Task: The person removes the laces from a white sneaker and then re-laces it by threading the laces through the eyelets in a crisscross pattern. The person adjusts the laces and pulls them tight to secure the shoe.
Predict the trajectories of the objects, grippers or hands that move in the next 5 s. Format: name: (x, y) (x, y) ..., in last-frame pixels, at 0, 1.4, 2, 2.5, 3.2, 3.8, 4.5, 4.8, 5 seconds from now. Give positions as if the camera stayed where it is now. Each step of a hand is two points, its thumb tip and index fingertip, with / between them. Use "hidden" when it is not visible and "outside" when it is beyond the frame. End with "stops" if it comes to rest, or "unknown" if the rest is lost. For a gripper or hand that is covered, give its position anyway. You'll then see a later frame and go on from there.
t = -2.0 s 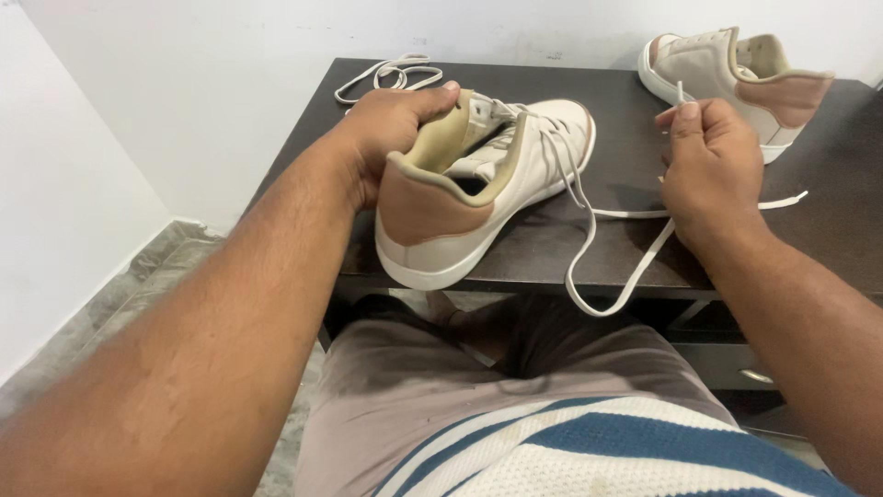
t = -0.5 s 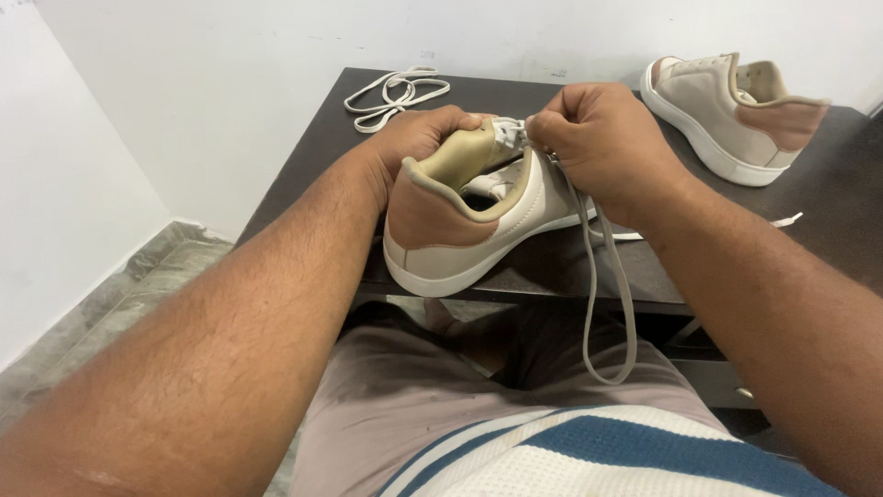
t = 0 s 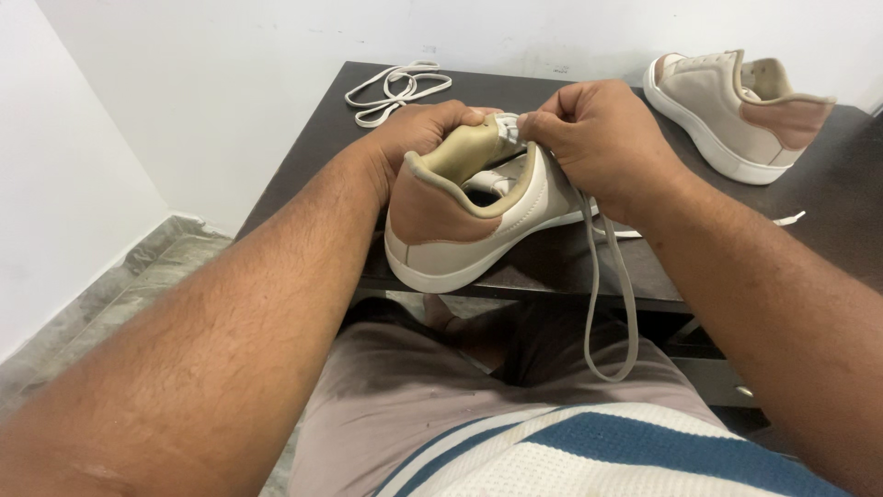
white shoelace: (614, 255) (614, 255) (615, 255) (614, 257) (614, 248) (620, 249) (603, 237) stops
left hand: (479, 112)/(497, 123) (477, 116)/(499, 123) (472, 110)/(481, 130) (475, 85)/(498, 126) (493, 117)/(511, 125) (500, 111)/(516, 117) (492, 114)/(505, 117) stops
right hand: (520, 117)/(529, 142) (518, 123)/(522, 147) (509, 117)/(516, 141) (507, 123)/(528, 142) (532, 118)/(537, 102) (520, 117)/(527, 115) (601, 128)/(589, 126) (597, 128)/(592, 129) (601, 133)/(603, 135)

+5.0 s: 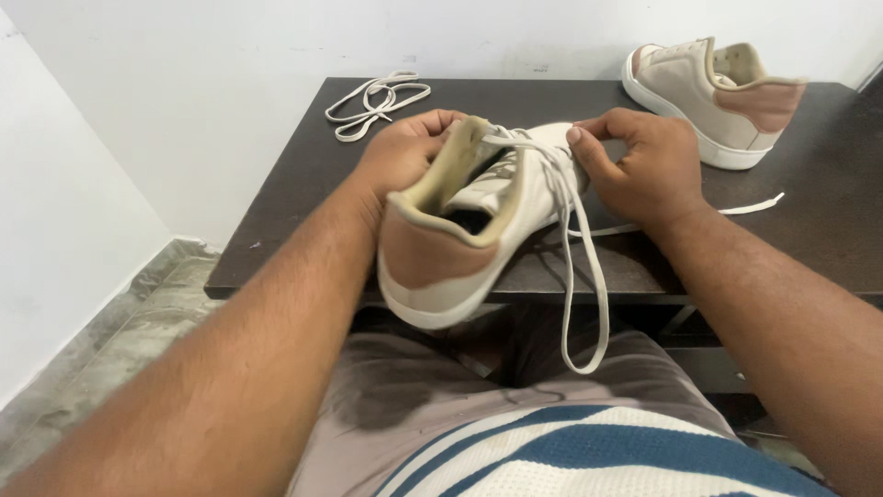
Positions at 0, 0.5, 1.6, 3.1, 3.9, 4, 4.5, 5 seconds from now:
white sneaker with tan trim: (477, 214) (503, 218) (507, 217) (515, 229) (536, 232) (534, 232) stops
white shoelace: (586, 235) (592, 210) (578, 187) (533, 229) (554, 221) (555, 218) (557, 213) (565, 200)
left hand: (468, 128)/(481, 124) (402, 93)/(423, 85) (465, 123)/(482, 125) (466, 163)/(478, 157) (520, 129)/(478, 149) (519, 128)/(475, 149) (518, 126)/(474, 158) (517, 126)/(474, 160)
right hand: (580, 136)/(584, 137) (568, 136)/(551, 133) (574, 135)/(553, 133) (610, 120)/(601, 156) (538, 120)/(542, 151) (528, 134)/(525, 162) (520, 135)/(509, 164) (573, 106)/(578, 119)

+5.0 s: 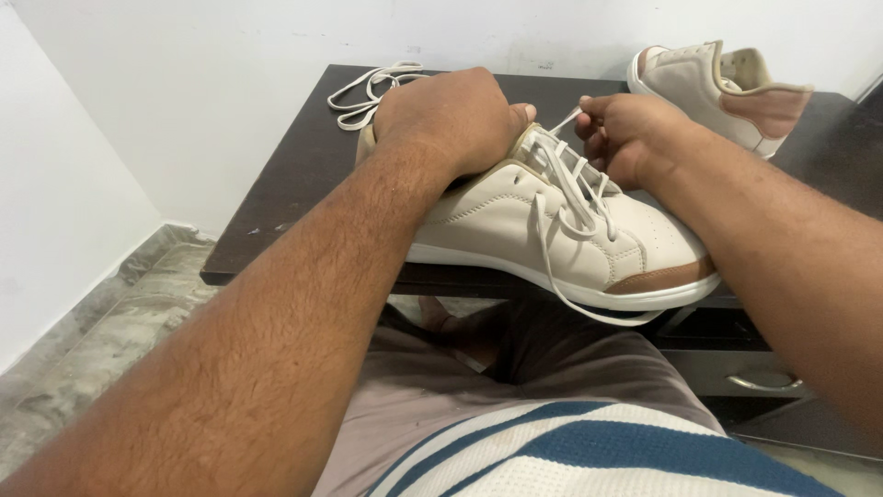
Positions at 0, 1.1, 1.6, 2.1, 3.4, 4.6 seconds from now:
white sneaker with tan trim: (535, 224) (534, 222) (537, 220) (522, 218) (571, 198) (549, 162)
white shoelace: (573, 193) (567, 183) (568, 181) (549, 184) (525, 117) (595, 182)
left hand: (528, 116)/(482, 150) (530, 115)/(482, 152) (531, 112)/(484, 149) (517, 136)/(496, 156) (545, 133)/(495, 110) (680, 294)/(643, 299)
right hand: (581, 100)/(586, 113) (552, 121)/(542, 136) (584, 90)/(592, 94) (536, 241)/(584, 223) (676, 104)/(661, 131) (599, 157)/(602, 135)

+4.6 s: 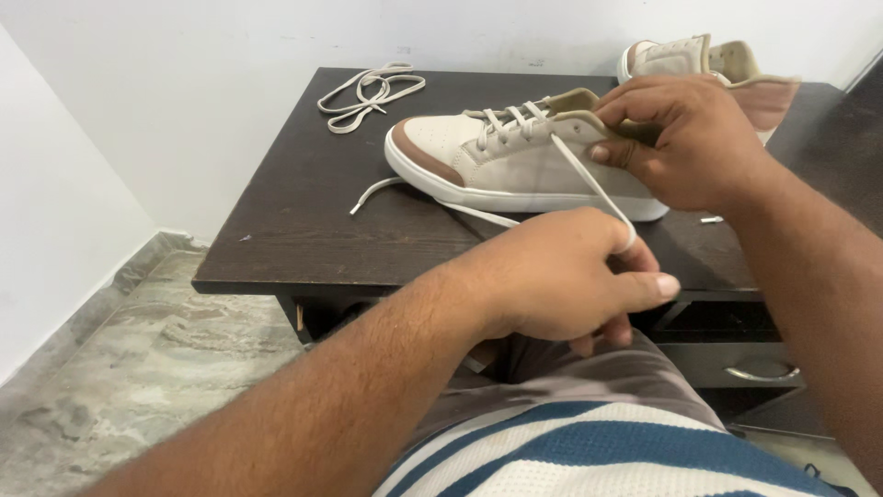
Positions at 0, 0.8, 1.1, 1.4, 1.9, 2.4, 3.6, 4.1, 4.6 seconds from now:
white sneaker with tan trim: (538, 159) (548, 146) (548, 146) (548, 146) (548, 146) (548, 146) (533, 190) (525, 202) (526, 208)
white shoelace: (586, 177) (550, 148) (512, 180) (497, 195) (552, 142) (557, 156) (590, 204) (592, 220) (546, 169)
left hand: (672, 287)/(636, 293) (493, 83)/(460, 84) (353, 97)/(284, 107) (303, 92)/(242, 102) (573, 160)/(576, 170) (574, 210)/(558, 212) (431, 138)/(400, 209) (485, 147)/(493, 124) (479, 119)/(454, 158)
right hand: (589, 152)/(592, 129) (583, 192)/(593, 172) (568, 215)/(586, 196) (570, 219)/(585, 210) (604, 142)/(573, 185) (576, 181)/(565, 178) (650, 127)/(640, 116) (636, 129)/(610, 131) (648, 131)/(625, 134)

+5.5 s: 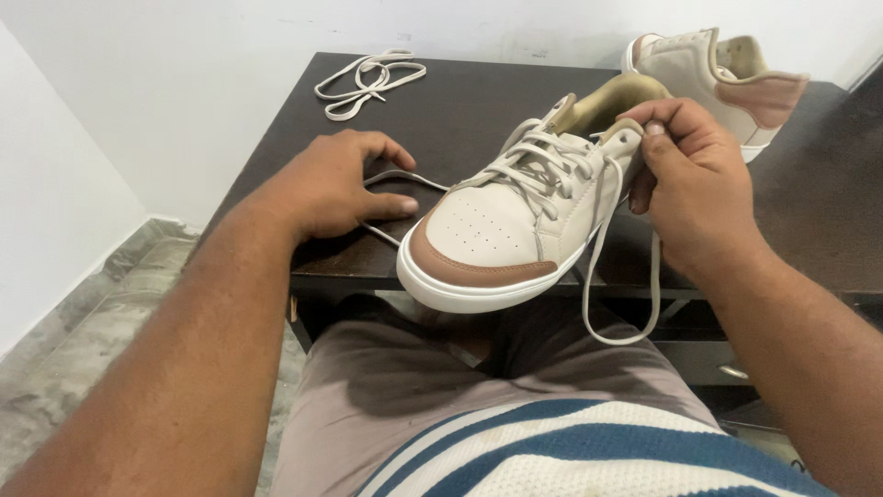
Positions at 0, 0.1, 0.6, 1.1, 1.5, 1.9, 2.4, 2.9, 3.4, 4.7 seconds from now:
white sneaker with tan trim: (524, 200) (526, 199) (516, 196) (517, 200) (517, 206) (514, 206) (508, 208) (512, 201) (507, 205) (499, 206)
white shoelace: (541, 168) (540, 166) (530, 160) (546, 171) (541, 174) (537, 169) (526, 166) (522, 161) (524, 163) (517, 163)
left hand: (408, 214)/(398, 171) (384, 188)/(392, 163) (363, 133)/(362, 119) (577, 119)/(539, 109) (555, 103)/(535, 130) (525, 92)/(521, 126) (512, 91)/(524, 130) (506, 93)/(520, 134) (514, 84)/(532, 122) (518, 95)/(528, 114)
right hand: (649, 126)/(625, 126) (647, 125)/(623, 127) (636, 119)/(610, 122) (631, 123)/(606, 129) (623, 122)/(599, 129) (598, 44)/(588, 50) (561, 63)/(553, 61) (575, 44)/(569, 56) (555, 102)/(555, 112) (535, 105)/(541, 119)

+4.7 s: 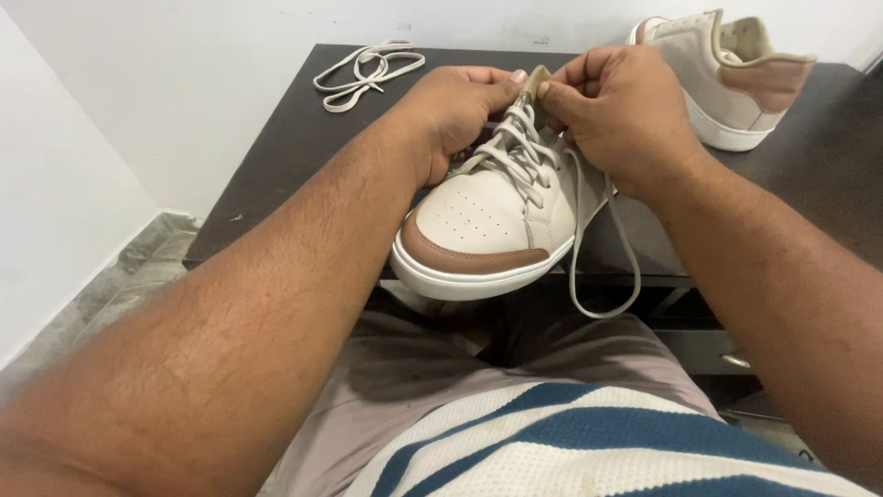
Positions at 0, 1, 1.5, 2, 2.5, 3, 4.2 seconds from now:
white sneaker with tan trim: (504, 193) (510, 197) (513, 196) (514, 193) (510, 197) (515, 194) (526, 189)
left hand: (522, 80)/(533, 100) (423, 25)/(430, 44) (525, 83)/(529, 111) (327, 34)/(334, 51) (372, 26)/(392, 38) (441, 72)/(444, 66) (458, 150)/(445, 138)
right hand: (540, 90)/(546, 104) (545, 91)/(548, 104) (552, 88)/(554, 100) (551, 90)/(555, 99) (552, 95)/(551, 101) (569, 87)/(573, 85) (625, 126)/(614, 108)

